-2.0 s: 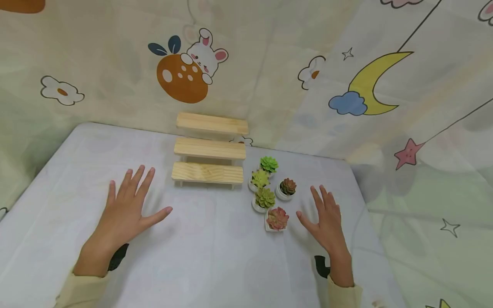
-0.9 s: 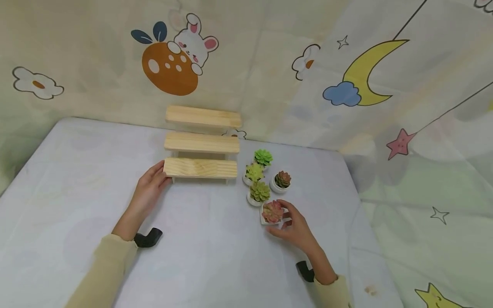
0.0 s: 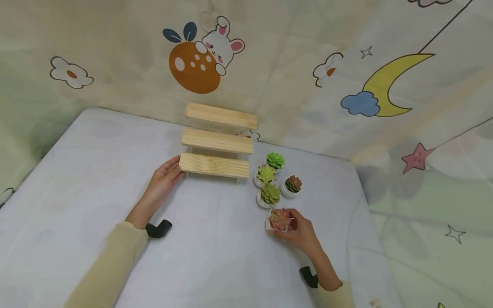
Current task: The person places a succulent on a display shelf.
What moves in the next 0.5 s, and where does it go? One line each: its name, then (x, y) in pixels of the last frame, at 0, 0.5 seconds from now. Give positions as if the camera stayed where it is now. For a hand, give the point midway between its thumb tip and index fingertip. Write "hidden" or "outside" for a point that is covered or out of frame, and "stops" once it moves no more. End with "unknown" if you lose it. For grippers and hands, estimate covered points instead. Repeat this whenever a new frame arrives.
pink succulent in square white pot: (279, 221) (267, 218)
right hand: (279, 225) (264, 220)

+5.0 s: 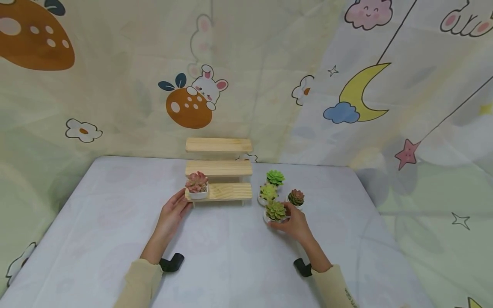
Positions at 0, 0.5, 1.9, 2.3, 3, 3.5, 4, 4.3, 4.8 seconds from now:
olive-green succulent in round white pot: (275, 213) (270, 209) (227, 187) (222, 186) stops
right hand: (276, 215) (272, 212) (227, 189) (224, 187) (237, 189) (285, 188) (295, 196) (296, 199) (298, 196)

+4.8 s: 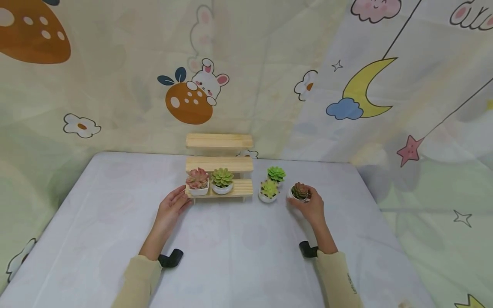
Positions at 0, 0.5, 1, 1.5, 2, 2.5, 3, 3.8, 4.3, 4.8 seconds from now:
reddish-brown succulent in round white pot: (300, 193) (288, 182) (259, 180) (247, 182) (248, 179) (245, 180) stops
right hand: (300, 192) (288, 182) (259, 181) (247, 182) (247, 179) (245, 180) (244, 182) (269, 185) (271, 192) (271, 191)

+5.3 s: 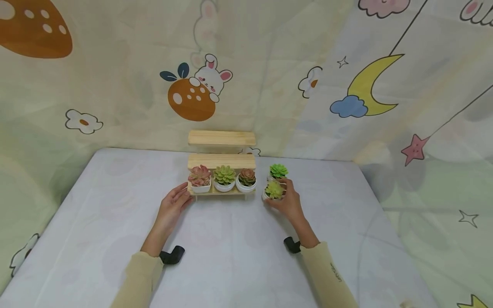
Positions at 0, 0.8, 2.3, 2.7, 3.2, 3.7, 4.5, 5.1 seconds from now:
pale yellow-green succulent in round white pot: (273, 192) (266, 158) (237, 153) stops
bright green succulent in round white pot: (278, 172) (278, 172) (278, 172) (278, 172) (278, 172) (279, 173) (279, 167) (273, 144)
right hand: (275, 190) (266, 158) (241, 153) (264, 157) (277, 167) (280, 174) (280, 168) (274, 144)

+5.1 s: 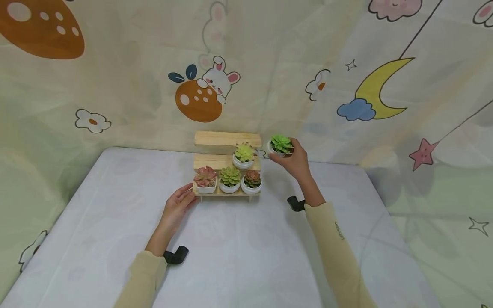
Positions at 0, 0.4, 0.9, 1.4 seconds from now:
bright green succulent in round white pot: (280, 146) (270, 137) (260, 132) (255, 128)
right hand: (279, 146) (270, 137) (260, 131) (255, 129)

